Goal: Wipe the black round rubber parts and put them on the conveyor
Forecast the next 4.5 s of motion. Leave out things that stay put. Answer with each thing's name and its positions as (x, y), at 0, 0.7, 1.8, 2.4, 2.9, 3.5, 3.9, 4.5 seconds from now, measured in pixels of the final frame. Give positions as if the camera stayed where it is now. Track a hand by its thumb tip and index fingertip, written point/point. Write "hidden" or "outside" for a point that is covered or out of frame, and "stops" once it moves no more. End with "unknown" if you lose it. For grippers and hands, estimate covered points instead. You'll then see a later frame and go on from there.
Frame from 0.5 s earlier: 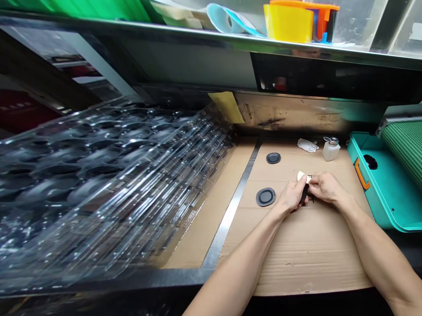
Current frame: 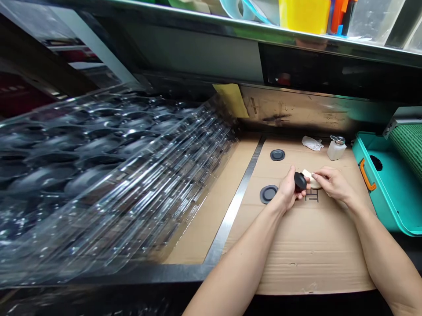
black round rubber part: (300, 182) (309, 190) (292, 177) (302, 181) (293, 177) (292, 170) (297, 170) (306, 174)
white cloth: (307, 176) (306, 174) (324, 165) (307, 174) (327, 171) (341, 186) stops
beige half-round sponge: (315, 184) (315, 184) (315, 184) (315, 184) (315, 184) (313, 165) (314, 169) hidden
left hand: (294, 165)/(308, 180) (311, 173)/(312, 196) (289, 165)/(307, 170) (297, 164)/(303, 180) (288, 170)/(303, 170) (282, 161)/(298, 162) (298, 164)/(299, 162) (317, 181)/(300, 156)
right hand: (314, 176)/(312, 182) (314, 186)/(314, 192) (325, 163)/(320, 165) (305, 182)/(302, 185) (328, 170)/(326, 172) (309, 174)/(307, 166) (310, 175)/(307, 171) (311, 183)/(307, 177)

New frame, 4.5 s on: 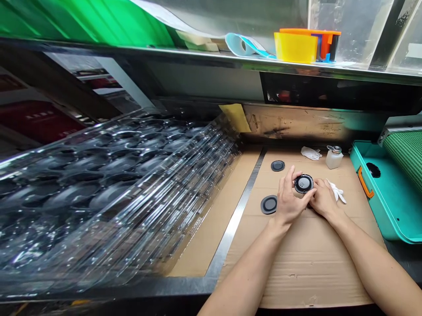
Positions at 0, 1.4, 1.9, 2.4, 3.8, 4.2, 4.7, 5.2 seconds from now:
black round rubber part: (303, 183) (282, 166) (278, 166) stops
black round rubber part: hidden outside outside (365, 160) (302, 180) (305, 180) (301, 181) (306, 184)
beige half-round sponge: hidden (315, 182) hidden hidden (309, 172) (302, 183) (312, 185) (314, 183)
left hand: (314, 190)/(297, 167) (283, 173)/(286, 156) outside (366, 155)/(357, 156) (298, 176)/(308, 172) (299, 175)/(310, 174) (296, 173)/(304, 170) (301, 176)/(309, 175)

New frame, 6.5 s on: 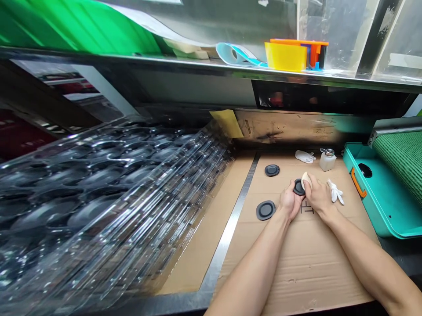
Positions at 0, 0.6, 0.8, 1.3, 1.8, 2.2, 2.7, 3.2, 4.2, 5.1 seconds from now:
black round rubber part: (299, 187) (289, 184) (293, 184) (302, 187) (303, 185) (300, 185) (298, 184) (307, 189) (300, 192) (307, 199)
white cloth: (336, 192) (323, 187) (317, 185) (306, 181) (301, 190) (304, 189) (313, 187) (316, 183) (312, 188) (307, 187)
beige half-round sponge: (305, 179) (311, 193) (311, 193) hidden hidden hidden hidden hidden hidden hidden
left hand: (294, 180)/(303, 177) (279, 177)/(290, 174) (284, 177)/(294, 175) (297, 179)/(306, 178) (297, 180)/(306, 177) (294, 179)/(303, 175) (288, 178)/(300, 175) (305, 180)/(312, 181) (296, 180)/(306, 188) (305, 183)/(307, 202)
right hand: (303, 185)/(305, 177) (323, 180)/(324, 180) unknown

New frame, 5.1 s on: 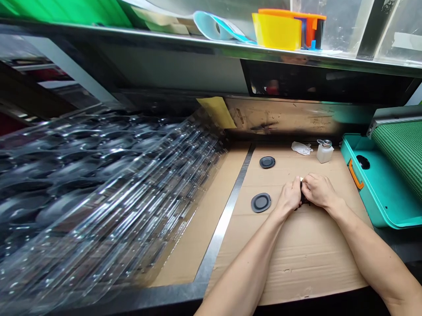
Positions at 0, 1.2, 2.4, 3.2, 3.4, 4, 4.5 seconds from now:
black round rubber part: (303, 192) (305, 194) (288, 179) (292, 181) (290, 181) (283, 177) (288, 178)
white cloth: (302, 179) (305, 177) (338, 190) stops
beige half-round sponge: hidden hidden (308, 171) (288, 188) (308, 172) stops
left hand: (301, 176)/(303, 195) (304, 180)/(305, 200) (283, 172)/(295, 170) (287, 175)/(296, 174) (284, 174)/(291, 172) (275, 170)/(291, 169) (283, 165)/(293, 172)
right hand: (305, 184)/(304, 186) (308, 188)/(307, 190) (306, 179)/(307, 172) (295, 192)/(292, 188) (305, 180)/(306, 177) stops

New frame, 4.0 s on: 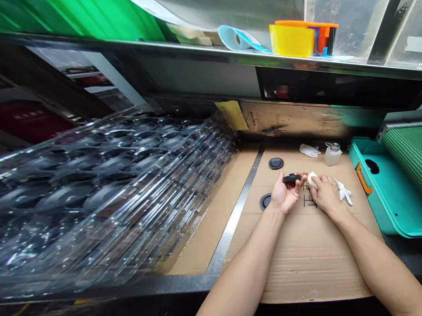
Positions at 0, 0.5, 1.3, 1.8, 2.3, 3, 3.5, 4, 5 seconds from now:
black round rubber part: (292, 178) (296, 179) (306, 185) (304, 200) (273, 203) (266, 196) (262, 196) stops
black round rubber part: hidden hidden hidden hidden hidden outside outside (376, 158) (303, 179)
beige half-round sponge: (311, 177) (313, 177) (312, 176) (311, 180) (312, 180) (312, 180) hidden hidden (300, 182)
left hand: (284, 171)/(299, 171) (292, 167)/(301, 174) (314, 185)/(305, 182) (314, 200)/(307, 190) (277, 210)/(280, 192) (272, 202)/(273, 184) outside (378, 155)/(369, 146) (297, 171)/(308, 172)

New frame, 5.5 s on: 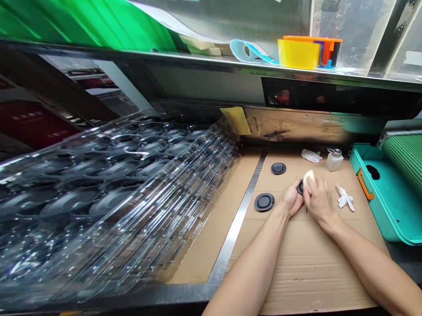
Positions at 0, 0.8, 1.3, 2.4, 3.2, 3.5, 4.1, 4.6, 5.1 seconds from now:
white cloth: (345, 198) (345, 198) (345, 198) (345, 198) (345, 198) (345, 198) (346, 209) (346, 182) (338, 152)
beige half-round sponge: (309, 179) (311, 191) (317, 197) (305, 186) (306, 183) (321, 180) (326, 182) stops
right hand: (305, 189)/(305, 179) (310, 193)/(309, 184) (314, 194)/(310, 191) (308, 185)/(312, 177) (308, 186)/(315, 176) (324, 179)/(329, 174) (336, 195)/(339, 195) (344, 173)/(343, 174) (343, 152)/(341, 152)

